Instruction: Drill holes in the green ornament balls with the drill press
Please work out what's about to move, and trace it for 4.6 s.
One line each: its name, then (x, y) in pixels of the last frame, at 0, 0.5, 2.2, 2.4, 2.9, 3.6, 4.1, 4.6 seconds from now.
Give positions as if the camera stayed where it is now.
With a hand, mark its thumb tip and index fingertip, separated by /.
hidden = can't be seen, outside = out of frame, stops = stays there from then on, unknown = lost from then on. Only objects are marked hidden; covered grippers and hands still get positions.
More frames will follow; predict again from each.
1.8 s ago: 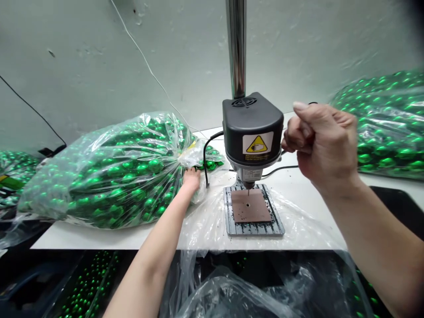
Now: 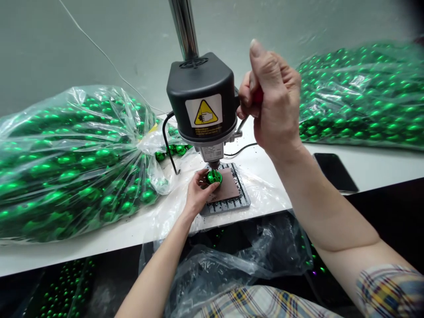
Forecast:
shiny green ornament ball: (214, 178) (218, 182) (218, 182) (214, 192) hidden hidden hidden hidden
shiny green ornament ball: hidden hidden hidden hidden hidden (158, 175) (196, 188) (213, 181)
drill press lever with red knob: (250, 106) (251, 106) (243, 138) (242, 118) (238, 119) (238, 118) (248, 113) (253, 109)
left hand: (219, 183)/(209, 170) (225, 188)/(216, 173) (224, 187)/(216, 173) (222, 198)/(215, 186) (167, 161)/(171, 158) (150, 167)/(155, 164) (201, 188)/(194, 180) (217, 186)/(210, 174)
right hand: (263, 22)/(256, 90) (251, 26)/(259, 93) (250, 129)/(268, 158) (246, 58)/(262, 110) (246, 60)/(260, 107) (250, 62)/(261, 107) (249, 50)/(262, 103) (259, 33)/(260, 101)

